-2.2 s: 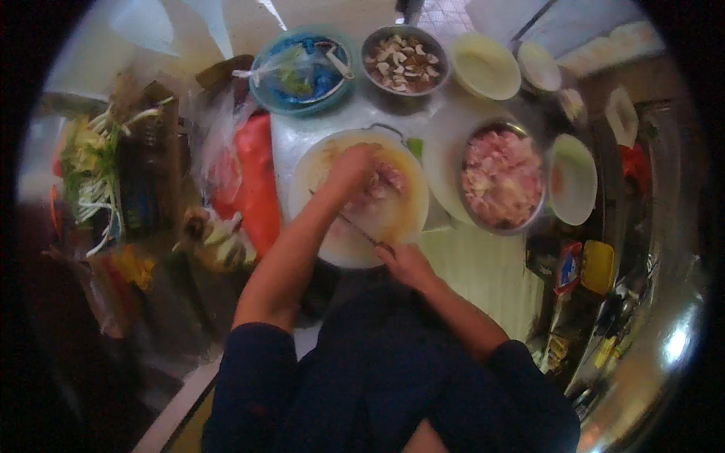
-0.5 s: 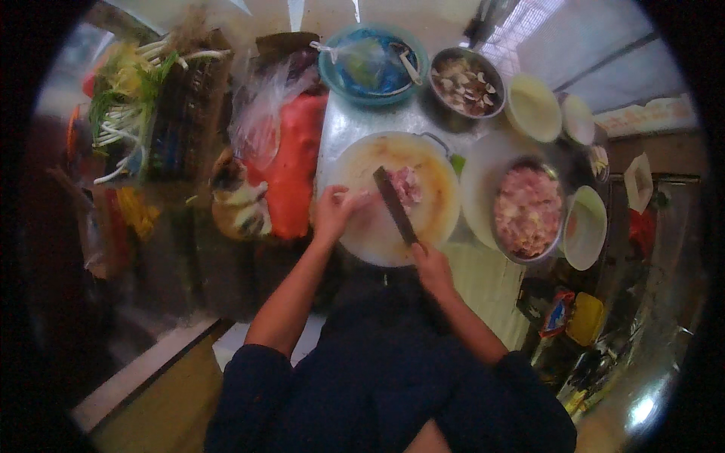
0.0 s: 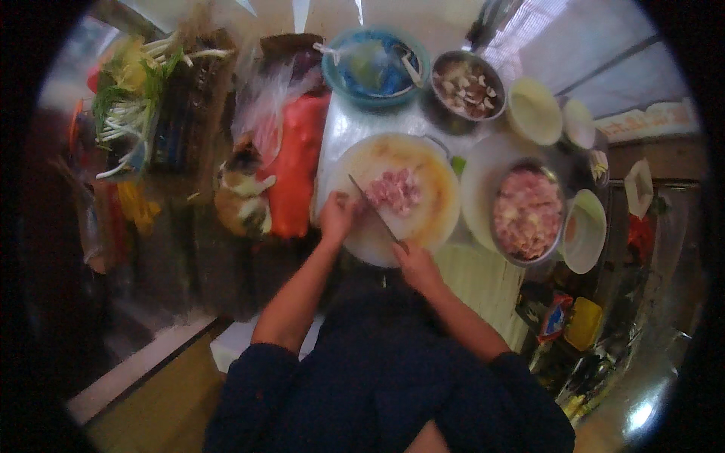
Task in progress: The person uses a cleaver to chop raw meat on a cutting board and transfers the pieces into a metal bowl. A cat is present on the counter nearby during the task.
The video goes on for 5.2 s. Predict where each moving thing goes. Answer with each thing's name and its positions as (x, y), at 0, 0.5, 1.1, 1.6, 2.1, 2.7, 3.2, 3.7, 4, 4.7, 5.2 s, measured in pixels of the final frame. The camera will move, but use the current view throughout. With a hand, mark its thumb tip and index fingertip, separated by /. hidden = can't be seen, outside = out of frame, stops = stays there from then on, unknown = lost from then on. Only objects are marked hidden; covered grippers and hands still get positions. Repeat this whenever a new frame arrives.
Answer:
cleaver: (374, 208) (378, 194) (408, 211) (420, 193) (410, 212) (546, 249) (548, 225) (436, 192) (459, 206) (377, 212) (376, 206)
handful of raw meat pieces: (391, 193) (393, 192) (389, 190) (394, 193) (395, 205) (540, 214) hidden hidden hidden hidden hidden
left hand: (353, 202)/(343, 195) (354, 215)/(343, 204) (371, 200)/(364, 194) (389, 210)/(379, 185) (392, 226)/(392, 191) (495, 239)/(514, 197) (304, 228)/(292, 207) (354, 255)/(357, 258) (349, 250)/(357, 252) (337, 242)/(341, 245) (335, 241)/(337, 244)
right hand: (394, 248)/(400, 242) (406, 258)/(409, 241) (429, 257)/(430, 261) (427, 228)/(431, 243) (415, 250)/(410, 264) (535, 276)/(516, 280) (520, 247)/(525, 252) (454, 243)/(459, 244) (461, 243)/(465, 248) (405, 242)/(418, 235) (411, 230)/(423, 219)

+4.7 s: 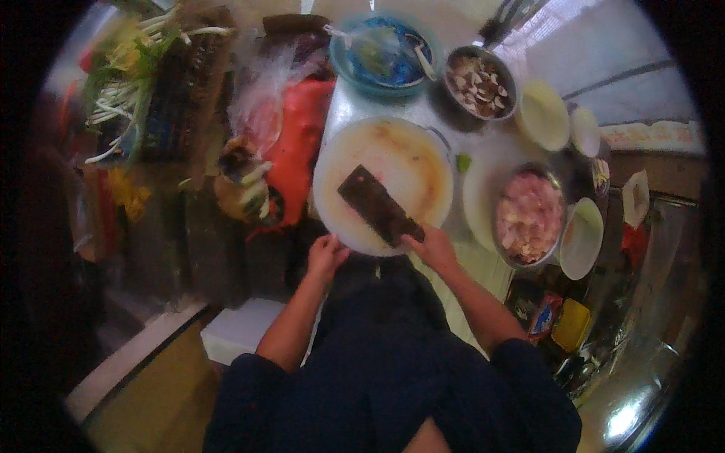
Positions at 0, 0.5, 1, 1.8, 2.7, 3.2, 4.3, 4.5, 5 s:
cleaver: (377, 205) (376, 198) (380, 190) (357, 153) (408, 147) (447, 185) (406, 184) (412, 181) (436, 184)
left hand: (333, 233)/(337, 236) (331, 232)/(333, 234) (334, 232)/(333, 235) (336, 233)/(335, 237) (335, 231)/(336, 234) (336, 227)/(339, 229) (343, 210)/(349, 214) (346, 209)/(353, 217) (334, 200)/(334, 203)
right hand: (405, 237)/(417, 231) (411, 225)/(423, 215) (418, 209)/(429, 196) (398, 176)/(411, 166) (424, 183)/(434, 178) (450, 223)/(456, 224) (417, 220)/(431, 217) (422, 222)/(436, 221) (441, 220)/(449, 223)

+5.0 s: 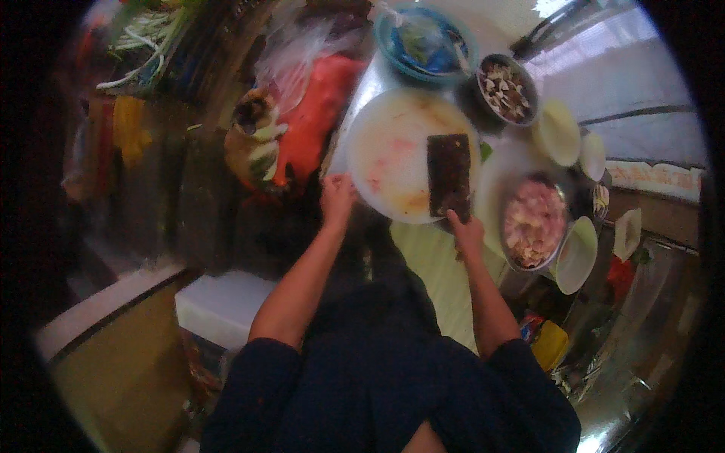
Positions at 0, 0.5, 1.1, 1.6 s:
cleaver: (449, 177) (306, 236) (429, 247) (519, 311)
left hand: (346, 173)/(344, 177) (246, 238)/(265, 229) (373, 259)/(391, 259) (467, 293)/(468, 286)
right hand: (449, 212)/(455, 218) (335, 270)/(344, 275) (438, 292)/(443, 297) (508, 343)/(505, 347)

